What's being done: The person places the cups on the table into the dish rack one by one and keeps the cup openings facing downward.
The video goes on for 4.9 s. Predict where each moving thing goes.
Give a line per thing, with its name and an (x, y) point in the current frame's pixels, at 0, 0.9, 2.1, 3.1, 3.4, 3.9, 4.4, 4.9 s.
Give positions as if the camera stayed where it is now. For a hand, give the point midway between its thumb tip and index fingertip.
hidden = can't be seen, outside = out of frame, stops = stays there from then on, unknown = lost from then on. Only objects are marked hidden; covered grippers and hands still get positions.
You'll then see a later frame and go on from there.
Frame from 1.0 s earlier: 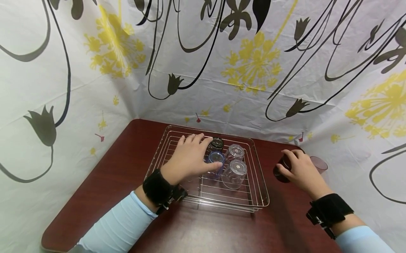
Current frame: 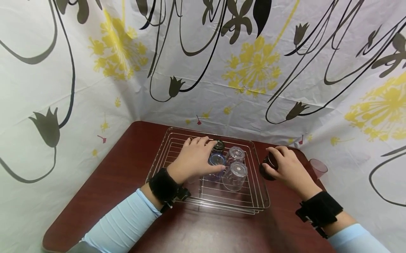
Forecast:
dark smoky cup: (270, 166) (249, 161) (230, 157) (220, 157) (220, 157) (222, 156) (224, 154) (224, 152)
left hand: (223, 154) (223, 156) (222, 157) (223, 163) (224, 165) (221, 161) (219, 157) (223, 151)
right hand: (269, 158) (250, 155) (229, 150) (219, 151) (221, 152) (224, 153) (230, 156) (231, 156)

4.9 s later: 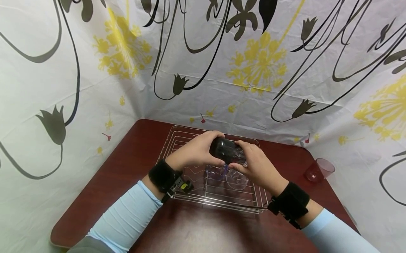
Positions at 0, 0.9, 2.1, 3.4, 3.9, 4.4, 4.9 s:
dark smoky cup: (228, 151) (227, 153) (204, 139) (187, 134) (186, 136) (187, 137) (187, 139)
left hand: (227, 150) (235, 152) (208, 135) (190, 129) (189, 133) (189, 136) (189, 137)
right hand: (235, 155) (230, 160) (249, 155) (251, 159) unknown

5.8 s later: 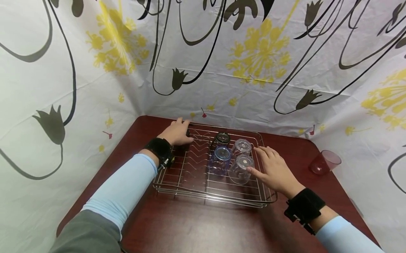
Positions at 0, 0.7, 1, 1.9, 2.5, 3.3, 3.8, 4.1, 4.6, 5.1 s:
left hand: (194, 129) (200, 127) (203, 129) (214, 150) (217, 158) unknown
right hand: (254, 159) (257, 158) (257, 158) (258, 158) (268, 157) (282, 157) (293, 157) (298, 157) (308, 157) (314, 156)

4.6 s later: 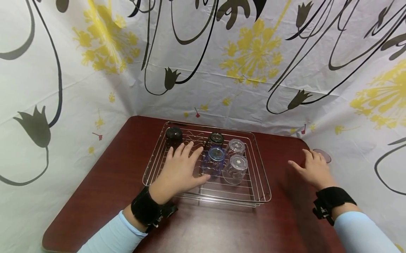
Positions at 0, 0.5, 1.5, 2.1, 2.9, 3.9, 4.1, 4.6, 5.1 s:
translucent pink cup: (321, 157) (321, 157) (321, 157) (321, 157) (321, 157) (306, 157) (306, 158) (307, 157) (307, 154)
right hand: (300, 156) (305, 155) (315, 154) (317, 152) (317, 151) (314, 152) (315, 153) (314, 152) (311, 148)

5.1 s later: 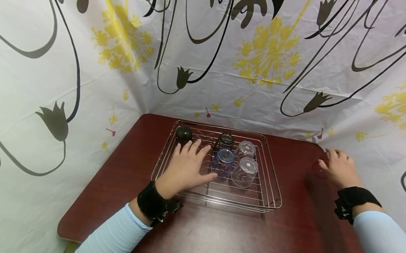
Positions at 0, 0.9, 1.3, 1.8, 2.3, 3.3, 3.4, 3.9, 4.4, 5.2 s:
translucent pink cup: (322, 164) (317, 156) (308, 154) (299, 151) (287, 151) (259, 155) (256, 155) (248, 158) (240, 162) (223, 164)
right hand: (328, 155) (321, 149) (312, 147) (303, 144) (290, 145) (262, 147) (259, 147) (251, 150) (241, 155) (222, 160)

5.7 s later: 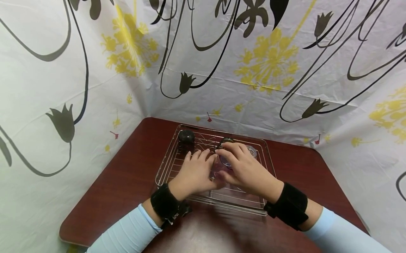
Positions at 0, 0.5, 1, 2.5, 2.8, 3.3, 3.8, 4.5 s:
translucent pink cup: (221, 169) (220, 171) (220, 172) (221, 162) (218, 161) (209, 155) (203, 149) (191, 144)
left hand: (224, 170) (223, 171) (222, 174) (227, 160) (227, 160) (218, 153) (211, 145) (198, 143)
right hand: (220, 162) (220, 166) (223, 168) (227, 165) (225, 167) (240, 154) (253, 148) unknown

